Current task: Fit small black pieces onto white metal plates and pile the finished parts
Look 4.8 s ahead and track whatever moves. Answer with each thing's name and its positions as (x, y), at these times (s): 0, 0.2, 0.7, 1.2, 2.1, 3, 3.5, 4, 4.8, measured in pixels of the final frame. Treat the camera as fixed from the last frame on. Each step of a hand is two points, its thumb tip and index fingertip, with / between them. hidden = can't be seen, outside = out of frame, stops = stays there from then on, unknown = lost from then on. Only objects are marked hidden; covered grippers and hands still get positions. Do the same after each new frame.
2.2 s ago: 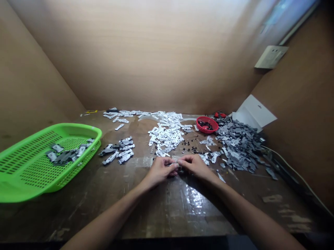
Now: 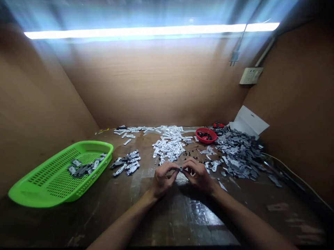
white and grey plate assembly: (180, 169) (180, 171) (178, 168) (137, 157) hidden hidden hidden hidden hidden
grey metal plate: hidden hidden hidden hidden (177, 165) (180, 169) (182, 175) stops
left hand: (178, 172)/(181, 169) (178, 172)/(181, 170) (177, 171)/(179, 170) (142, 160)/(141, 154) (178, 168)/(180, 175) (181, 172)/(179, 171) (182, 177)/(179, 176) stops
right hand: (185, 171)/(183, 171) (185, 172)/(184, 172) (182, 171)/(181, 170) (232, 142)/(227, 137) (180, 165)/(180, 161) (194, 159)/(193, 159) (194, 162)/(193, 161) (194, 169)/(189, 169) (188, 173)/(186, 172)

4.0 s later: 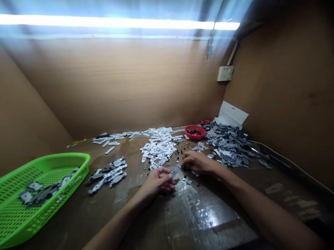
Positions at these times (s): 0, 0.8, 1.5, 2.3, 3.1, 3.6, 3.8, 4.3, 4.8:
grey metal plate: (175, 171) (174, 174) (174, 172) (175, 171) (176, 171) (175, 171) (175, 172) (172, 178) (175, 174)
left hand: (174, 174)/(171, 174) (173, 175)/(171, 175) (172, 175)/(171, 174) (171, 173)/(169, 180) (172, 174)/(170, 179) stops
right hand: (187, 166)/(182, 167) (181, 170)/(179, 170) (180, 164)/(180, 168) (190, 152)/(189, 153) (189, 159)/(187, 160) (190, 153)/(188, 154) (188, 153)/(186, 152) (175, 178)/(174, 177) (182, 158)/(178, 156)

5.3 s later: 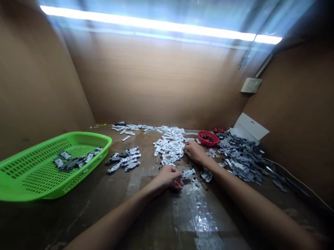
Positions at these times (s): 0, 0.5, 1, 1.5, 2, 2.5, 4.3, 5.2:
white metal plate: hidden (194, 150) (190, 167) (189, 171) (188, 171) (187, 170) hidden hidden
grey metal plate: hidden hidden hidden hidden hidden hidden (229, 144) (186, 162)
left hand: (183, 175)/(182, 179) (184, 174)/(182, 179) (185, 173)/(183, 178) (185, 173)/(183, 179) (185, 173)/(183, 178) (184, 172)/(182, 177) (138, 143)/(132, 140) (188, 169)/(184, 168)
right hand: (185, 151)/(184, 151) (200, 151)/(197, 150) (196, 162)/(194, 164) (194, 166)/(192, 167) (193, 166)/(192, 166) (193, 164)/(193, 165) (228, 146)/(225, 142) (189, 167)/(189, 165)

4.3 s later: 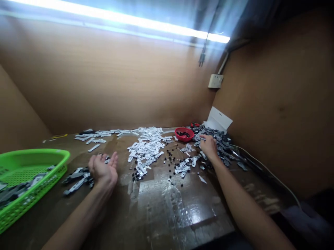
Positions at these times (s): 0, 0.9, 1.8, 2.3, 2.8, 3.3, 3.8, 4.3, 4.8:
grey metal plate: (201, 138) (158, 164) (159, 169) (158, 177) (157, 176) (159, 178) (159, 179) (160, 178) (160, 173)
small black piece: hidden hidden hidden (160, 173) (160, 173) (160, 169) (160, 174) (163, 172) (165, 168)
left hand: (101, 154)/(94, 151) (158, 172)/(156, 171) (158, 173)/(157, 179) (159, 178)/(158, 182) (158, 176)/(157, 180) (158, 179)/(158, 181) (158, 179)/(159, 181) (158, 178)/(158, 181) (156, 175)/(154, 179)
right hand: (200, 140)/(197, 136) (160, 170)/(161, 167) (173, 158)/(171, 156) (163, 174)/(163, 173) (163, 174)/(163, 174) (162, 168)/(161, 170) (162, 172)/(162, 175) (164, 169)/(168, 174) (167, 162)/(169, 167)

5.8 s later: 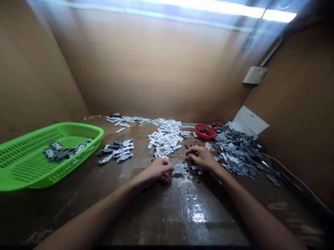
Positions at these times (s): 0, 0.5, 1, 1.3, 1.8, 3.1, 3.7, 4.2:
right hand: (190, 155)/(187, 154) (186, 156)/(185, 155) (178, 168)/(175, 166) (182, 161)/(178, 159) (185, 148)/(181, 146) (185, 161)/(183, 161) (185, 156)/(184, 156) (185, 157)/(187, 164)

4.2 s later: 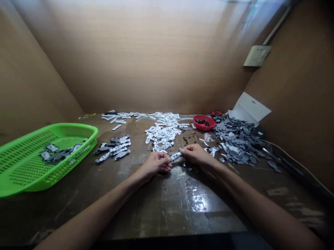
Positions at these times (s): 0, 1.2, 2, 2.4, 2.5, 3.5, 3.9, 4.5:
grey metal plate: (176, 158) (171, 157) (172, 154) (172, 159) (173, 158) (150, 145) hidden hidden
white metal plate: (175, 156) (171, 156) (173, 152) (172, 157) (173, 158) (150, 144) hidden hidden
grey metal plate: hidden hidden hidden hidden hidden hidden (209, 137) (172, 150)
left hand: (173, 158)/(171, 163) (173, 156)/(172, 154) (171, 155)/(171, 150) (175, 159)/(174, 157) (175, 160)/(175, 158) (160, 150)/(158, 148) (168, 154)/(170, 148) (170, 154)/(171, 152)
right hand: (182, 150)/(185, 157) (175, 155)/(172, 152) (176, 152)/(174, 156) (177, 154)/(176, 156) (177, 154)/(177, 155) (201, 135)/(199, 135) (213, 136)/(209, 134) (179, 153)/(174, 147)

